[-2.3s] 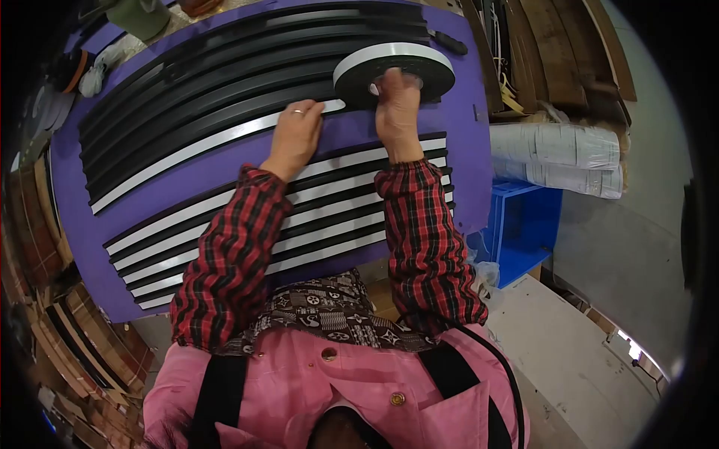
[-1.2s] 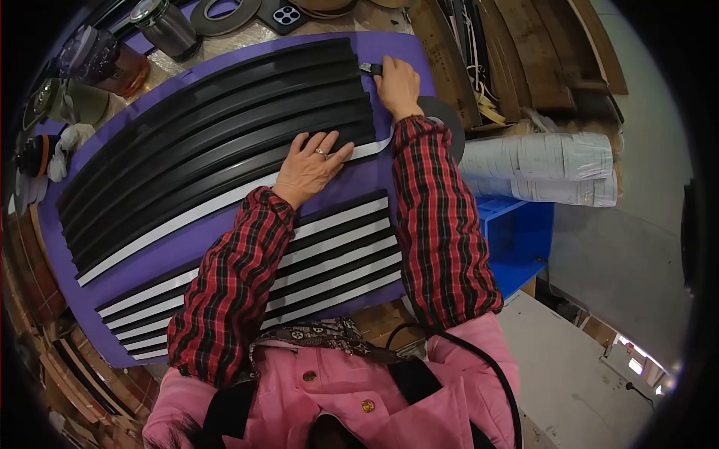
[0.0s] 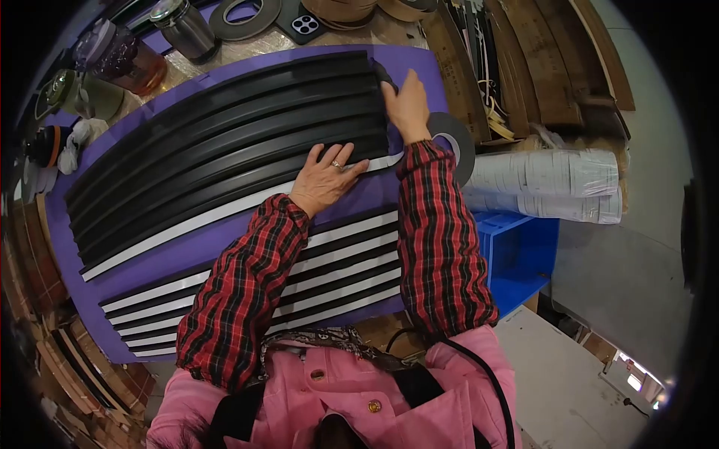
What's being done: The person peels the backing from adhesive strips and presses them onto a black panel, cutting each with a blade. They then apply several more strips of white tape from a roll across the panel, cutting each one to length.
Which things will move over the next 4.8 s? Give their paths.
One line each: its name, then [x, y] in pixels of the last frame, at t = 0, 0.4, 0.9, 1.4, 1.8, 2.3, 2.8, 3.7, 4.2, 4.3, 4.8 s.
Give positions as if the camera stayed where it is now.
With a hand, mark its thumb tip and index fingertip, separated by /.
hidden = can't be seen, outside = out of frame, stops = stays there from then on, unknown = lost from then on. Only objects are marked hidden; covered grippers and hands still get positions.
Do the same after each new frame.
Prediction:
roll of white-backed foam tape: [448, 147] [462, 143] [335, 169] [246, 209] [283, 150] [284, 141] [316, 157] [432, 124] stops
black utility knife: [384, 76] [387, 83] [387, 83] [387, 83] [387, 83] [387, 83] [387, 83] [387, 83] [409, 149] [403, 152] [405, 84]
long black plastic strip: [225, 210] [225, 210] [207, 232] [234, 238] stops
left hand: [354, 178]/[366, 163] [355, 178]/[366, 163] [198, 222]/[194, 219] [113, 267]/[118, 261] [84, 254]/[85, 252] [86, 250]/[85, 251] [224, 200]/[224, 184] [269, 179]/[275, 159] [346, 156]/[361, 143] stops
right hand: [387, 89]/[412, 81] [429, 142]/[459, 143] [323, 184]/[327, 152] [266, 222]/[239, 186] [240, 176]/[266, 146] [246, 174]/[271, 157] [343, 138]/[335, 129] [414, 107]/[432, 102] [409, 148]/[420, 133] [400, 159]/[411, 142] [399, 98]/[411, 80]

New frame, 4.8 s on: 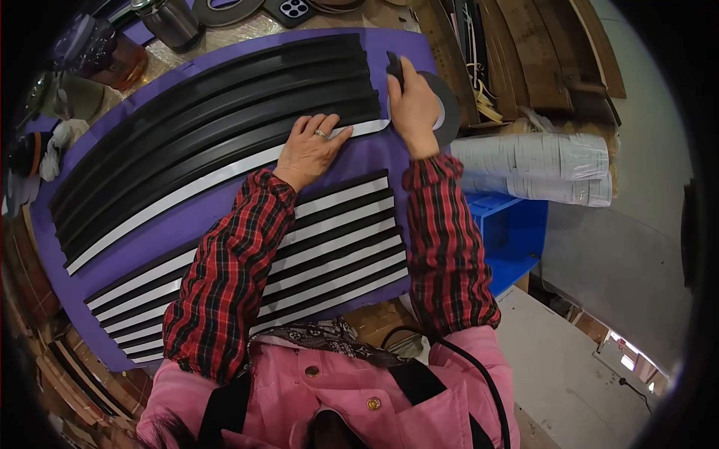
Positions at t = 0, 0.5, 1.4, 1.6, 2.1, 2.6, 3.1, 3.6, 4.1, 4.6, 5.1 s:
roll of white-backed foam tape: [434, 110] [429, 110] [175, 181] [321, 124] [332, 98] [339, 102] [428, 92] [438, 90] [428, 84] stops
black utility knife: [395, 68] [379, 55] [379, 55] [379, 55] [379, 55] [379, 55] [379, 55] [379, 55] [370, 41] [396, 116] [397, 106]
left hand: [336, 144]/[350, 129] [335, 145]/[352, 131] [130, 227]/[134, 218] [79, 254]/[81, 250] [68, 248]/[69, 248] [65, 250]/[65, 256] [269, 144]/[274, 122] [268, 150]/[281, 123] [331, 119]/[342, 100] stops
right hand: [389, 83]/[402, 64] [395, 106]/[425, 106] [182, 189]/[183, 149] [345, 114]/[322, 100] [269, 121]/[308, 97] [278, 125]/[306, 108] [410, 75]/[413, 74] [387, 96]/[422, 84] [366, 46]/[380, 39] [389, 114]/[399, 104] [386, 108]/[397, 107]

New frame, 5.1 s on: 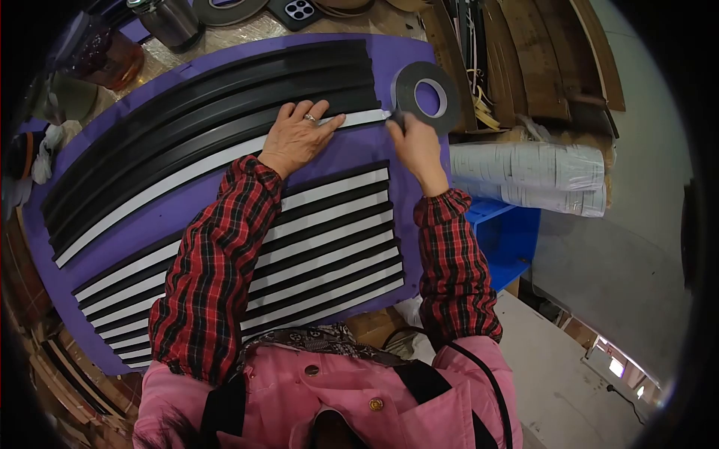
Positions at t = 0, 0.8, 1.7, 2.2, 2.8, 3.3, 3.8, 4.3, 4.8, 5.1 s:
roll of white-backed foam tape: [427, 98] [512, 121] [267, 138] [285, 90] [281, 87] [449, 91] [440, 90] [431, 98] stops
black utility knife: [398, 119] [381, 52] [381, 52] [381, 52] [381, 52] [381, 52] [381, 52] [393, 33] [381, 98] [405, 67]
left hand: [329, 133]/[342, 117] [329, 133]/[344, 118] [77, 253]/[80, 244] [55, 243]/[57, 242] [63, 225]/[63, 227] [238, 142]/[246, 116] [243, 133]/[253, 110] [320, 109]/[335, 91] stops
right hand: [387, 121]/[397, 120] [488, 99]/[504, 103] [315, 123]/[284, 102] [245, 116]/[280, 87] [240, 118]/[270, 97] [403, 75]/[426, 77] [398, 85]/[422, 83] [390, 40]/[403, 33] [379, 101]/[387, 100] [393, 73]/[405, 74]

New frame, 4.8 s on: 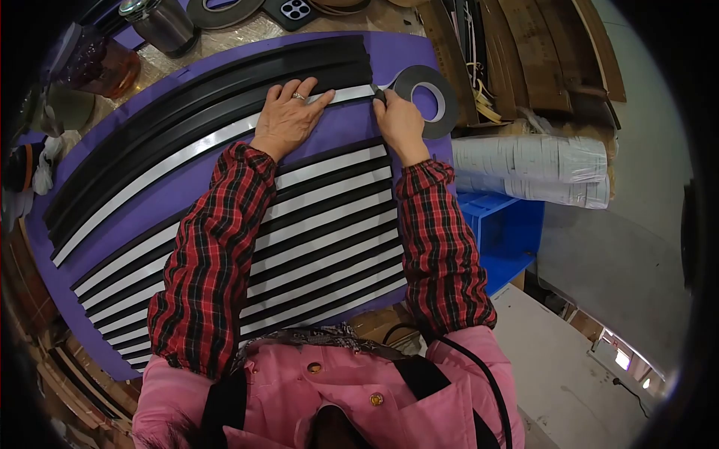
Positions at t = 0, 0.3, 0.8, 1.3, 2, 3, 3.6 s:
roll of white-backed foam tape: [425, 101] [425, 101] [424, 99] [425, 93] [500, 114] [189, 172] [194, 203]
black utility knife: [380, 98] [402, 67] [373, 24] stops
long black plastic strip: [197, 147] [197, 147] [197, 147] [197, 147] [195, 149] [208, 169] [208, 169]
long black plastic strip: [188, 128] [188, 128] [188, 128] [188, 128] [188, 128] [168, 135] [93, 215]
long black plastic strip: [179, 110] [179, 110] [179, 110] [179, 110] [179, 110] [160, 117] [83, 201]
left hand: [318, 110]/[331, 93] [317, 110]/[330, 92] [318, 112]/[335, 98] [314, 110]/[332, 96] [348, 107]/[358, 91] [137, 135]/[131, 119] [83, 259]/[86, 251]
right hand: [378, 101]/[386, 100] [390, 73]/[402, 74] [385, 83]/[418, 87] [405, 86]/[426, 77] [461, 101]/[490, 94] [197, 169]/[226, 115] [234, 185]/[214, 145]

